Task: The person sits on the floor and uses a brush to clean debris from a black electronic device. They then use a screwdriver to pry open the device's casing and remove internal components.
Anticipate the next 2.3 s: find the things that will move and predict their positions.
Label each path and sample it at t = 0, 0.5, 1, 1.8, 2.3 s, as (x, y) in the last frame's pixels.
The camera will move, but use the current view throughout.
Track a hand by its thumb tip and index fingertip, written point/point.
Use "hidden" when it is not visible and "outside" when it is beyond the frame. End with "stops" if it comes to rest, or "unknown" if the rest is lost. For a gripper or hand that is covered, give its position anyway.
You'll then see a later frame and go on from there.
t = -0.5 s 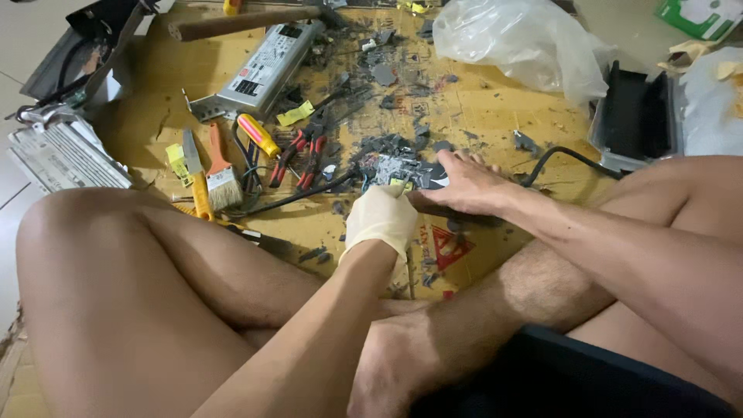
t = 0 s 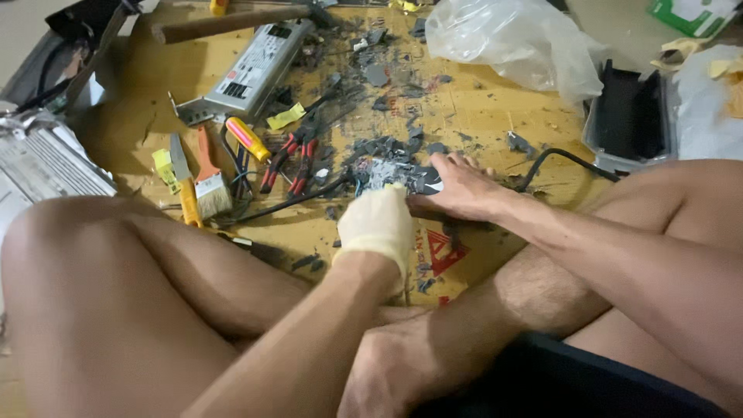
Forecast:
left hand: (397, 203)/(400, 207) (407, 202)/(402, 208) (415, 210)/(414, 202) (411, 198)/(414, 192) (413, 191)/(419, 191)
right hand: (410, 198)/(427, 172) (405, 204)/(428, 177) (430, 208)/(444, 179) (434, 195)/(434, 176) (434, 194)/(442, 169)

